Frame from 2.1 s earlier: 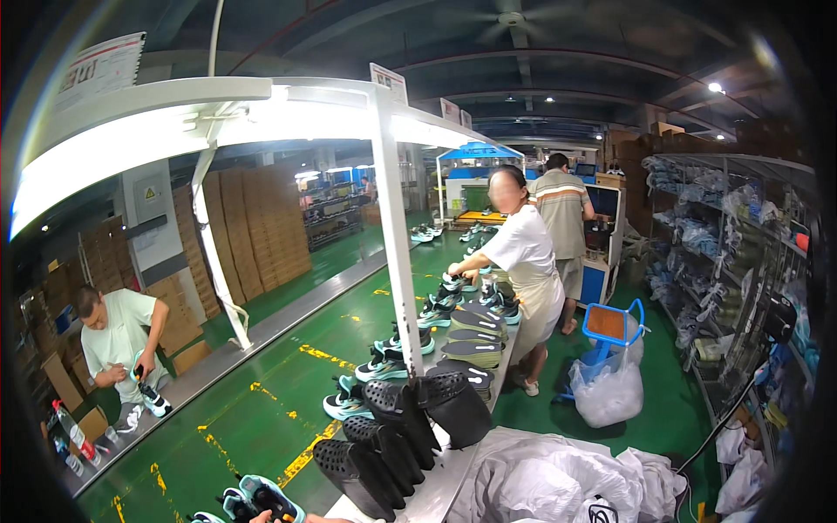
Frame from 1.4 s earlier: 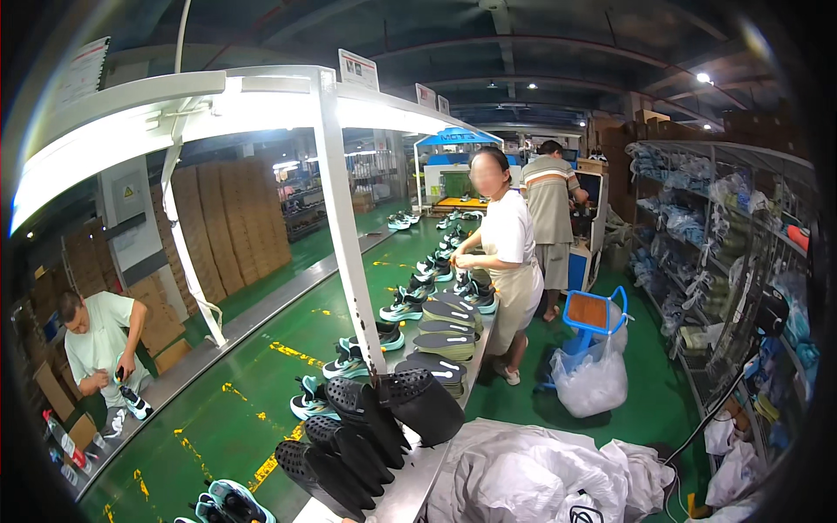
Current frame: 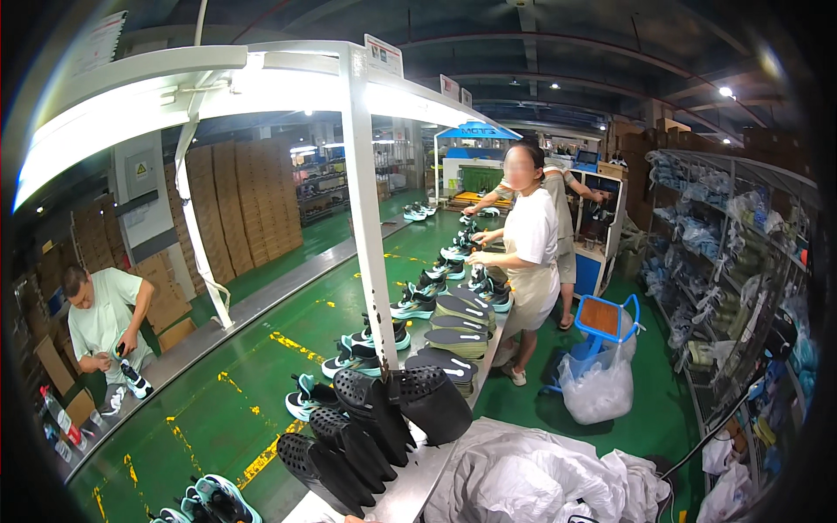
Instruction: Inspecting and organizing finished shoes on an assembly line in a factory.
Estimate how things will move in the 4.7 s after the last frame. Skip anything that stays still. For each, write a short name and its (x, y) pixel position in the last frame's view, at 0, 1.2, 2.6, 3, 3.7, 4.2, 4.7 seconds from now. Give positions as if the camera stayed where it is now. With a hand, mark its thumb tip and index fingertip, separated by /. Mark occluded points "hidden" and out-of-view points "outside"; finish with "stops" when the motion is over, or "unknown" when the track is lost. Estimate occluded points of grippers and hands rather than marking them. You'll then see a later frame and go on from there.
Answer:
black and mint sneaker: (305, 405) (305, 405) (305, 405) (305, 405) (305, 405) (305, 405) (274, 421)
black and mint sneaker: (318, 390) (318, 390) (318, 390) (318, 390) (318, 390) (318, 390) (296, 412)
left hand: outside outside outside outside outside (270, 444)/(268, 440) (310, 418)/(310, 416)
right hand: outside outside outside outside/(365, 522) outside/(365, 522) (385, 501)/(390, 501) (389, 503)/(389, 507)

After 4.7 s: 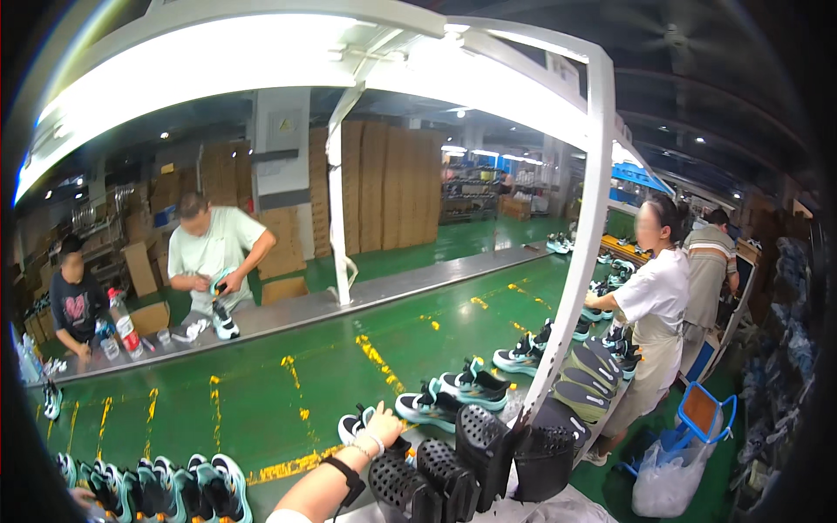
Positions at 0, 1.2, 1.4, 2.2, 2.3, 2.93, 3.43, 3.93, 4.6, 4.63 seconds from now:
black and mint sneaker: (358, 430) (294, 482) (286, 473) (284, 478) (282, 477) (279, 474) (278, 478) (267, 471) (247, 472) (247, 472)
black and mint sneaker: (387, 429) (322, 474) (305, 477) (305, 477) (305, 477) (305, 477) (305, 477) (298, 476) (283, 474) (275, 473)
left hand: (392, 429)/(393, 427) (325, 466)/(323, 461) (342, 487)/(328, 475) (325, 504)/(313, 491) (313, 507)/(302, 494) (295, 504)/(291, 495) (286, 483)/(270, 461) (314, 481)/(293, 463) (287, 495)/(278, 492) (282, 495)/(274, 491)
right hand: outside (442, 493)/(457, 492) (412, 488)/(445, 479) (303, 480)/(321, 475) (292, 477)/(303, 476) (283, 478)/(290, 481) (422, 475)/(437, 454) (451, 470)/(480, 448) (273, 464)/(278, 466) (270, 464)/(276, 466)

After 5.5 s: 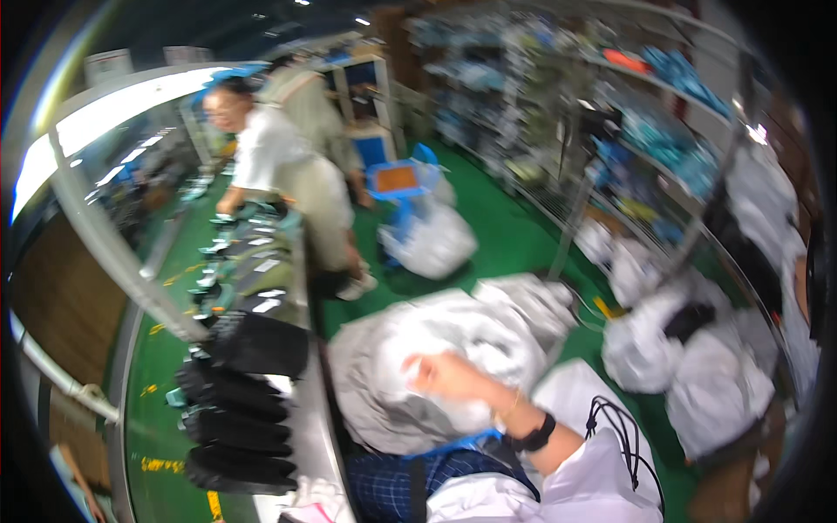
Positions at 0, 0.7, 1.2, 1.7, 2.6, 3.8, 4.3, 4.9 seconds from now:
left hand: outside/(221, 522) (501, 428)/(495, 415) (565, 439)/(550, 412) (568, 417)/(577, 415) (600, 435)/(582, 438) (584, 417)/(579, 416) (585, 418)/(578, 419) (581, 409)/(578, 413)
right hand: (410, 386)/(409, 373) (553, 321)/(551, 329) (606, 368)/(600, 370) unknown

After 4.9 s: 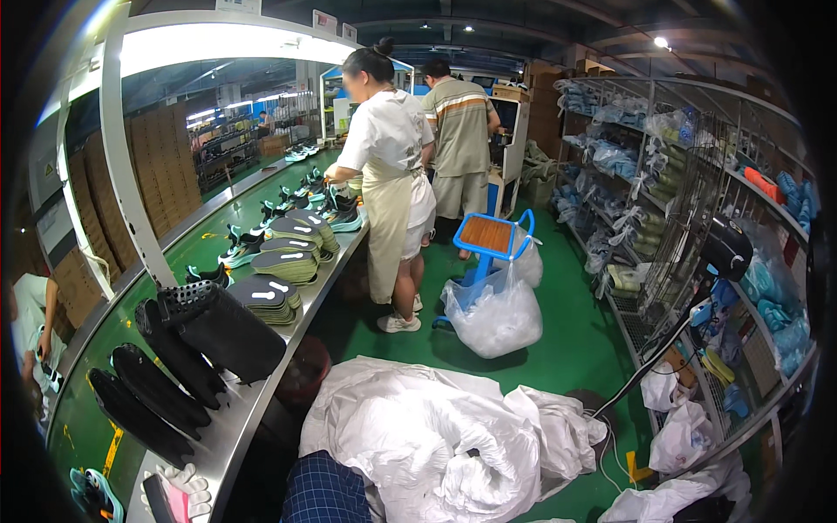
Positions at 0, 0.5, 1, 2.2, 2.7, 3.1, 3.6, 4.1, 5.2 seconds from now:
stack of black perforated shoe inserts: hidden hidden hidden hidden (103, 363) (144, 404) hidden hidden hidden
left hand: outside outside outside (416, 505)/outside (101, 410)/(93, 381) (124, 408)/(122, 396) outside/(353, 495) outside outside

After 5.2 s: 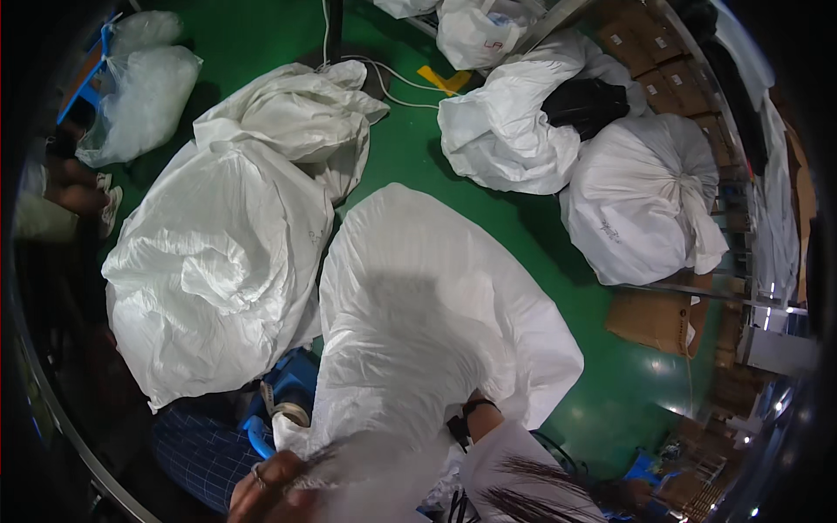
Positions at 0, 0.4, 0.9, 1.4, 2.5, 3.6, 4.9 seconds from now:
left hand: (286, 445)/(297, 455) (333, 427)/(338, 440) (360, 442)/(365, 457) (358, 474)/(368, 489) (318, 458)/(330, 475) unknown
right hand: (424, 402)/(423, 395) (430, 409)/(428, 403) (426, 409)/(425, 402) (430, 381)/(430, 372) (465, 367)/(470, 358) unknown

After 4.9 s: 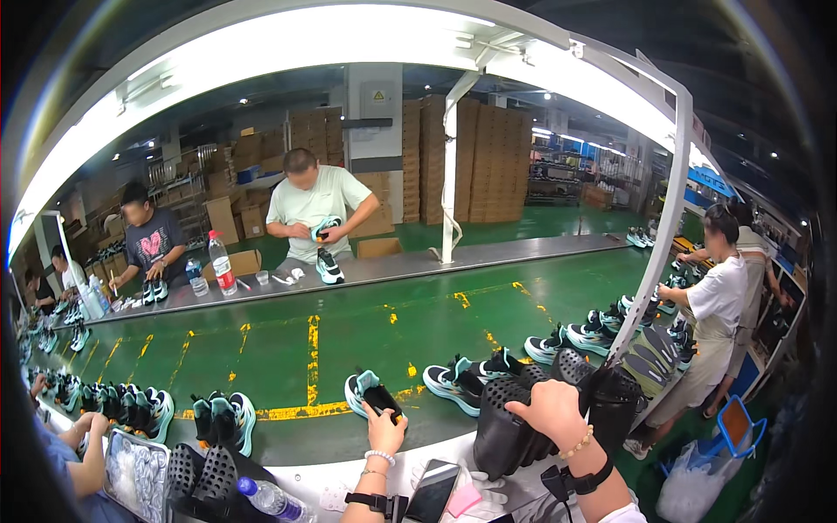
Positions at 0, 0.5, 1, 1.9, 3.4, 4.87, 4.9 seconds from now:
black and mint sneaker: (373, 397) (392, 407) (387, 408) (368, 412) stops
black and mint sneaker: (455, 386) (455, 386) (455, 386) (448, 388) (393, 401) (443, 427) (443, 427)
left hand: (406, 420)/(394, 412) (412, 439)/(403, 425) (395, 449)/(394, 434) (471, 414)/(464, 404) (404, 428)/(400, 424) outside outside
right hand: (509, 409)/(540, 403) (394, 405)/(415, 403) (389, 409)/(393, 410) (557, 394)/(575, 376) (399, 404)/(404, 401) (502, 496)/(515, 491) (500, 498)/(513, 495)

